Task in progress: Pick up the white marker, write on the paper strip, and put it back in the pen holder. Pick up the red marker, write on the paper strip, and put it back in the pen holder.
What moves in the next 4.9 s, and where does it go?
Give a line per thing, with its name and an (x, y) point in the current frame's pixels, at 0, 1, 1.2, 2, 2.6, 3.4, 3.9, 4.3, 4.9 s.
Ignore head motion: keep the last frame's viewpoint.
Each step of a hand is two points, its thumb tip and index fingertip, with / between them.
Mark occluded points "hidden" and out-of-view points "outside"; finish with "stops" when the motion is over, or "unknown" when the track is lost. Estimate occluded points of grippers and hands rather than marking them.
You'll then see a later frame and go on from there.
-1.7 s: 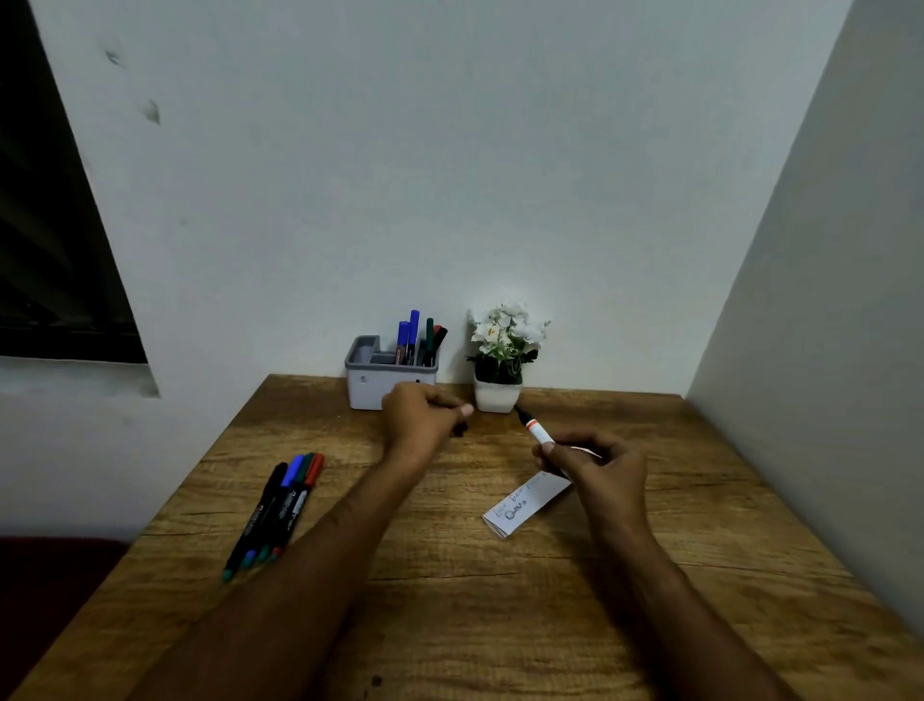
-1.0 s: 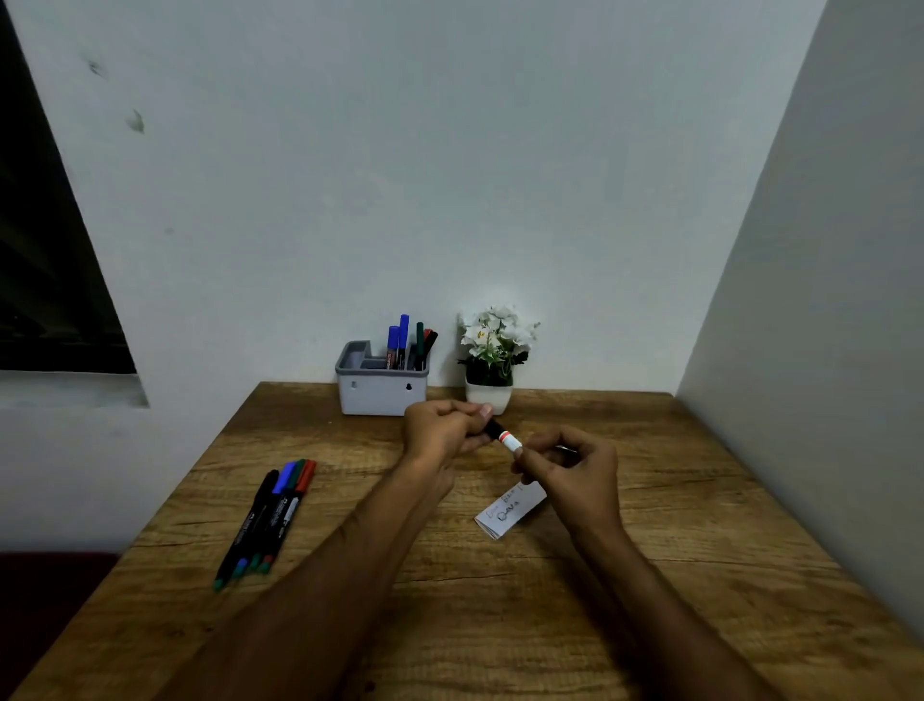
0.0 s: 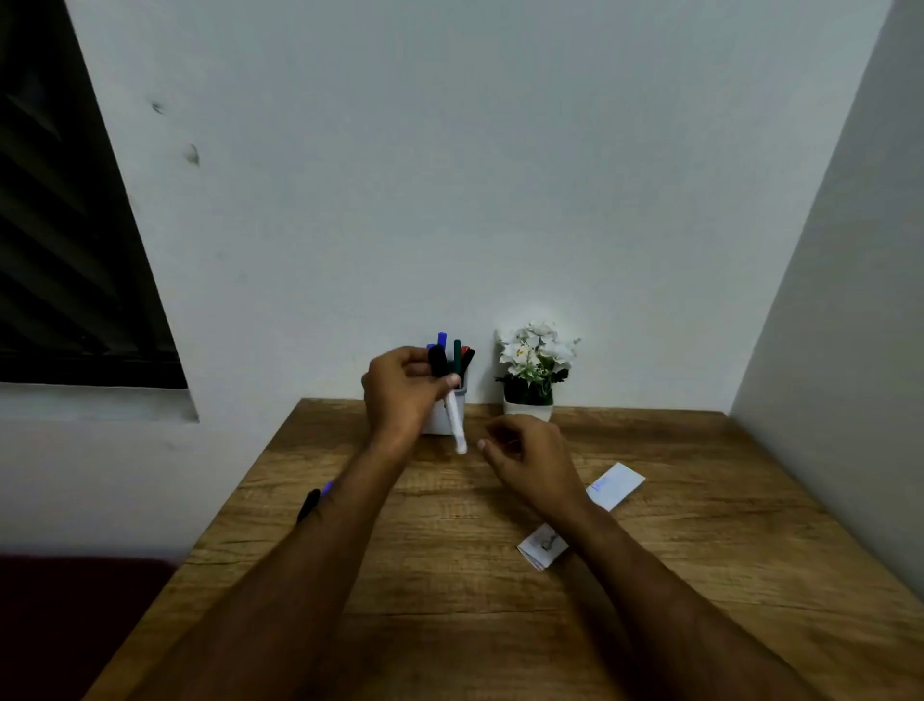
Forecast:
white marker: (452, 409) (418, 381) stops
red marker: hidden hidden hidden hidden (394, 537) (525, 496) (564, 487) (592, 479) (656, 498)
red marker cap: hidden hidden hidden hidden (406, 489) (495, 448) (488, 460) (483, 470) (476, 485)
left hand: (459, 379)/(437, 358) (417, 363)/(408, 355) (413, 368)/(404, 360) (349, 468)/(356, 459) (411, 473)/(408, 463) (494, 448)/(501, 435) (487, 456)/(477, 450) (495, 468)/(483, 467) (555, 540)/(572, 497)
right hand: (482, 438)/(487, 425) (457, 437)/(454, 414) (456, 441)/(453, 420) (458, 479)/(454, 455) (464, 474)/(462, 459) (507, 459)/(506, 490) (554, 474)/(550, 476) (591, 471)/(575, 439) (606, 500)/(606, 502)

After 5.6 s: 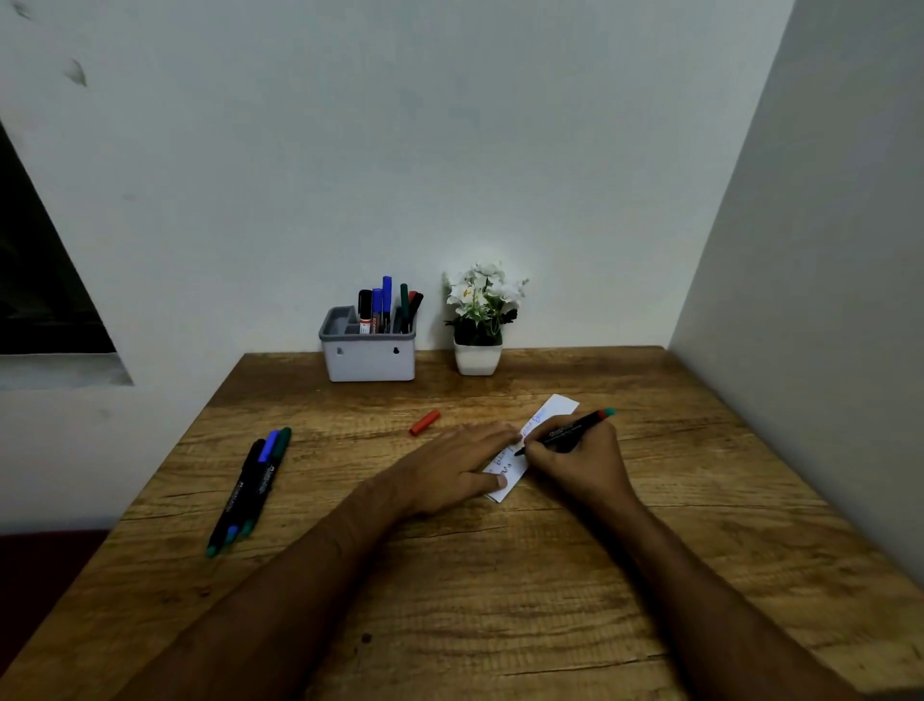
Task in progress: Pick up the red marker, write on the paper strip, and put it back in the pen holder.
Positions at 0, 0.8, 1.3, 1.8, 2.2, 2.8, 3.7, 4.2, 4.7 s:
red marker: (569, 431) (569, 430) (570, 429) (572, 429) (590, 420) (609, 394) (534, 376) (493, 388) (484, 387)
red marker cap: (424, 422) (424, 422) (424, 422) (424, 422) (424, 422) (429, 403) (436, 374) (429, 372) (442, 374)
left hand: (506, 476)/(519, 429) (504, 475)/(520, 427) (505, 475)/(521, 428) (507, 476)/(519, 427) (507, 475)/(520, 427) (439, 413)/(450, 391) (432, 372)/(427, 368) (423, 371)/(421, 367) (437, 375)/(432, 366)
right hand: (529, 445)/(528, 443) (529, 445)/(527, 447) (529, 442)/(529, 441) (532, 442)/(533, 444) (548, 429)/(544, 428) (565, 390)/(563, 385) (527, 362)/(517, 366) (488, 381)/(482, 379) (475, 382)/(471, 384)

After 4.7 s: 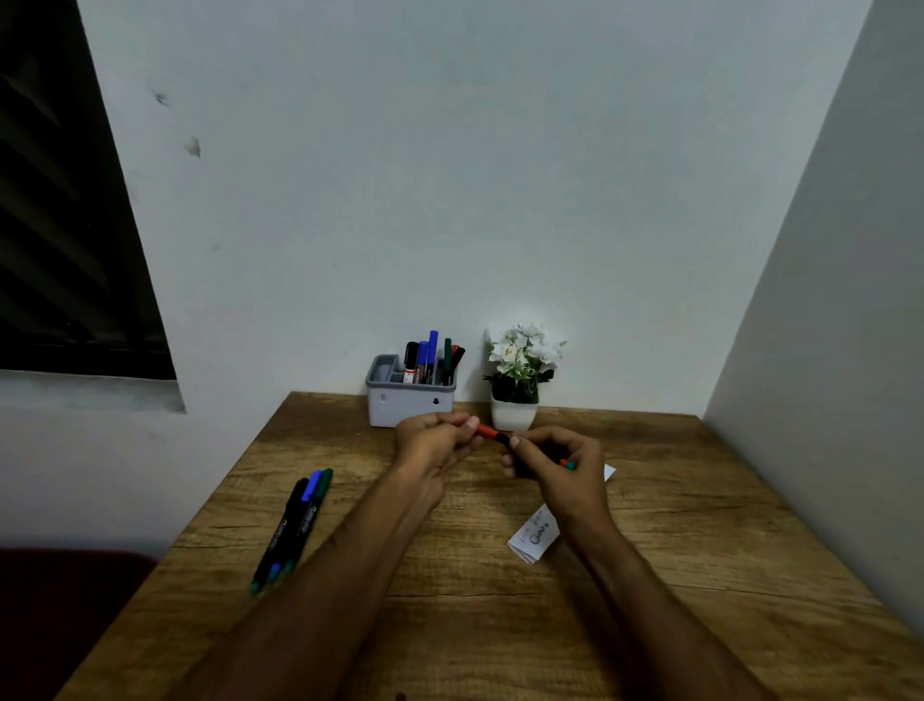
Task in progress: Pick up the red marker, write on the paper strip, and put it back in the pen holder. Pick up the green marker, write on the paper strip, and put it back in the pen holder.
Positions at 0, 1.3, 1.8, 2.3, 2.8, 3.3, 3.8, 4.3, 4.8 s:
red marker: (524, 447) (378, 339) (380, 366) stops
red marker cap: (485, 431) (371, 298) (378, 338) (381, 351) stops
green marker: (308, 520) (308, 520) (308, 520) (308, 520) (308, 520) (339, 522) (370, 525) (472, 490) (506, 485)
green marker cap: (323, 483) (323, 483) (323, 483) (323, 483) (323, 483) (352, 481) (380, 480) (451, 449) (480, 443)
left hand: (479, 430)/(474, 421) (379, 312)/(367, 290) (385, 347)/(374, 329) (366, 366)/(363, 352) (330, 446)/(331, 441) (342, 458)/(346, 459) (384, 455)/(384, 447) (438, 442)/(446, 429) (476, 441)/(482, 437)
right hand: (516, 441)/(512, 443) (425, 433)/(414, 405) (418, 437)/(406, 414) (422, 440)/(412, 418) (414, 467)/(400, 446) (423, 476)/(411, 452) (426, 466)/(420, 454) (452, 469)/(458, 477) (492, 459)/(494, 484)

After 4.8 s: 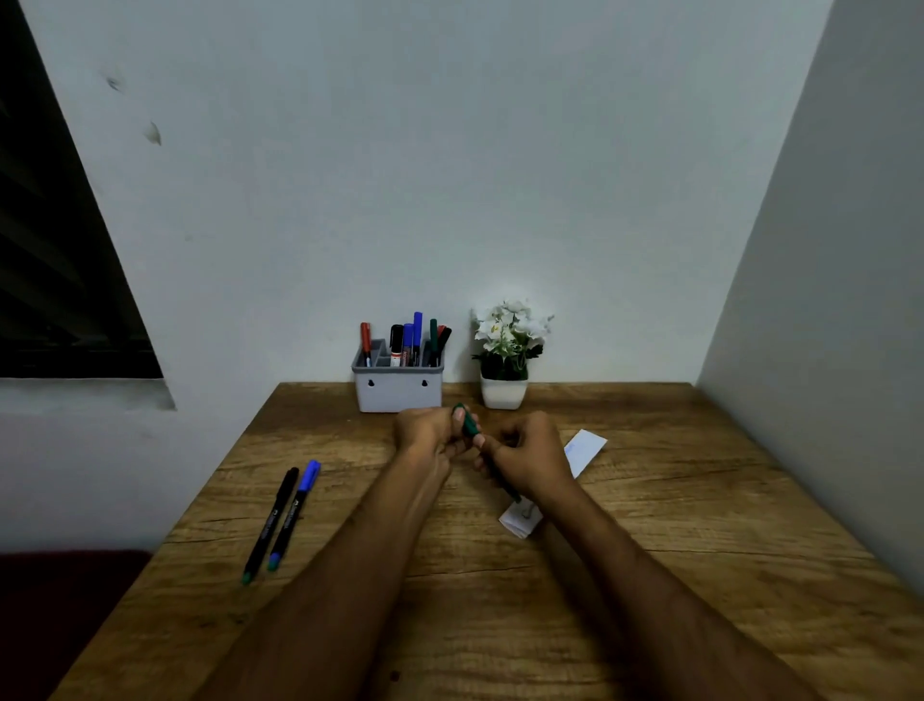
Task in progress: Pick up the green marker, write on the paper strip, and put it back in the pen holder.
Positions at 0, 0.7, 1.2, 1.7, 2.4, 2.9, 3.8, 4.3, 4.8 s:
green marker: (494, 463) (601, 432) (624, 452) (599, 474) (602, 466) (601, 464) (610, 461) (643, 436) (615, 424)
green marker cap: (468, 422) (458, 442) (452, 456) (452, 456) (452, 456) (452, 456) (452, 456) (452, 456) (456, 436)
left hand: (464, 420)/(470, 416) (463, 443)/(456, 440) (537, 500)/(548, 460) (530, 489)/(534, 451) (531, 502)/(540, 456) (530, 502)/(539, 455) (531, 501)/(540, 454) (532, 481)/(532, 448) (466, 444)/(465, 452)
right hand: (480, 437)/(483, 462) (601, 435)/(590, 404) (598, 438)/(583, 432) (562, 471)/(554, 470) (562, 474)/(560, 478) (566, 468)/(562, 473) (573, 463)/(569, 469) (600, 429)/(606, 436) (607, 415)/(597, 413)

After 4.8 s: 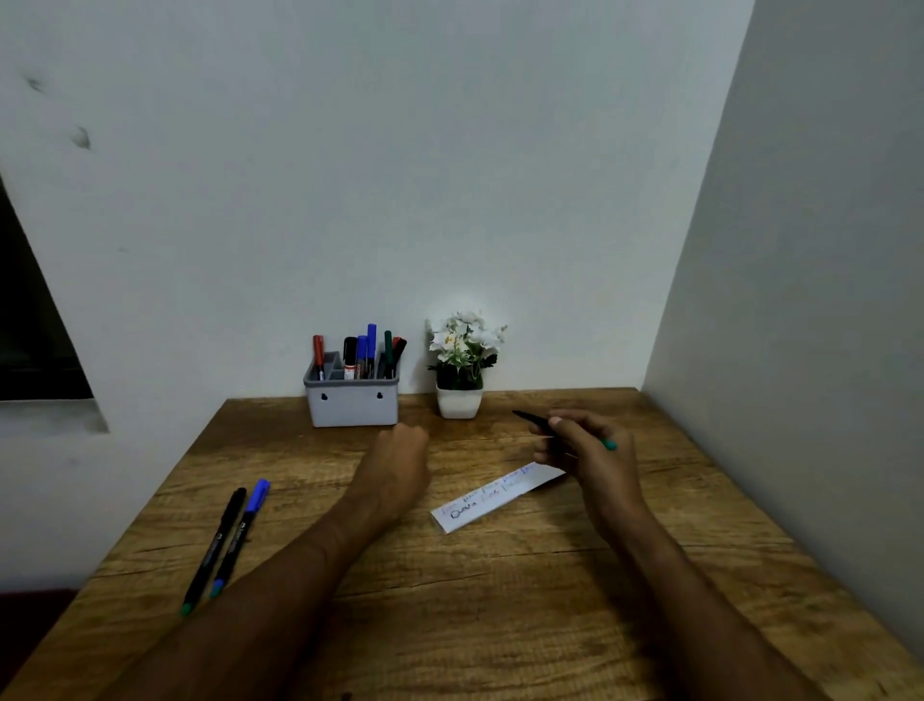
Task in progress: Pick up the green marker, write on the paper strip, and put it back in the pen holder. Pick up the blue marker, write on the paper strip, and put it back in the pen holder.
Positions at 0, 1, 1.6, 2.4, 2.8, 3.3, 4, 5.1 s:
green marker: (563, 429) (486, 432) (476, 434) (446, 407) (378, 391) (302, 327) (328, 368) (328, 368)
green marker cap: (412, 447) (420, 407) (432, 416) (432, 369) (368, 348) (293, 288) (327, 347) (327, 347)
blue marker: (240, 539) (240, 539) (240, 539) (240, 539) (240, 539) (240, 539) (240, 539) (303, 517)
blue marker cap: (257, 496) (257, 496) (257, 496) (257, 496) (257, 496) (257, 496) (257, 496) (319, 468)
left hand: (422, 455)/(421, 463) (414, 400)/(410, 389) (424, 413)/(420, 404) (439, 387)/(429, 360) (373, 365)/(355, 348) (296, 302)/(288, 291) (308, 356)/(307, 347) (322, 461)/(321, 454)
right hand: (557, 421)/(547, 419) (498, 437)/(493, 425) (485, 438)/(479, 429) (452, 424)/(452, 421) (388, 407)/(389, 395) (342, 418)/(337, 391) (351, 427)/(345, 406) (353, 463)/(352, 457)

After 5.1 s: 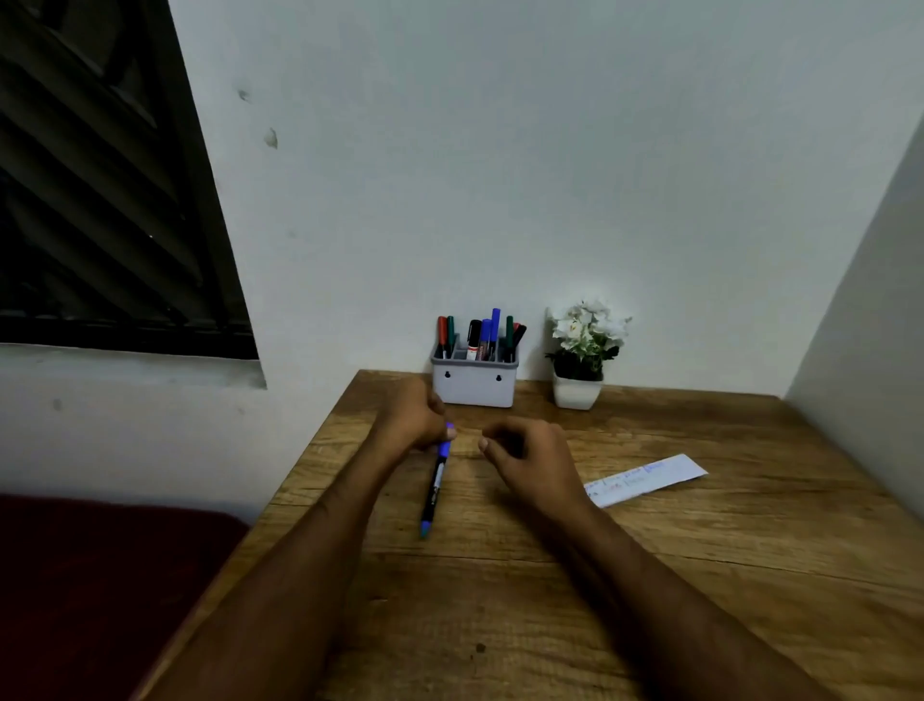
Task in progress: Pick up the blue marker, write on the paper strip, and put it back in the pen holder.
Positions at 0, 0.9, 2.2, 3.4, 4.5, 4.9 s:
blue marker: (436, 481) (611, 479) (732, 439) (715, 466) (722, 463) (740, 462)
blue marker cap: (446, 439) (490, 387) (543, 452) stops
left hand: (449, 433)/(448, 427) (485, 376)/(486, 372) (624, 491)/(640, 456) stops
right hand: (481, 438)/(479, 432) (587, 455)/(580, 479) (690, 455)/(691, 460) (671, 470)/(661, 471) (682, 466)/(672, 469) (699, 459)/(689, 467)

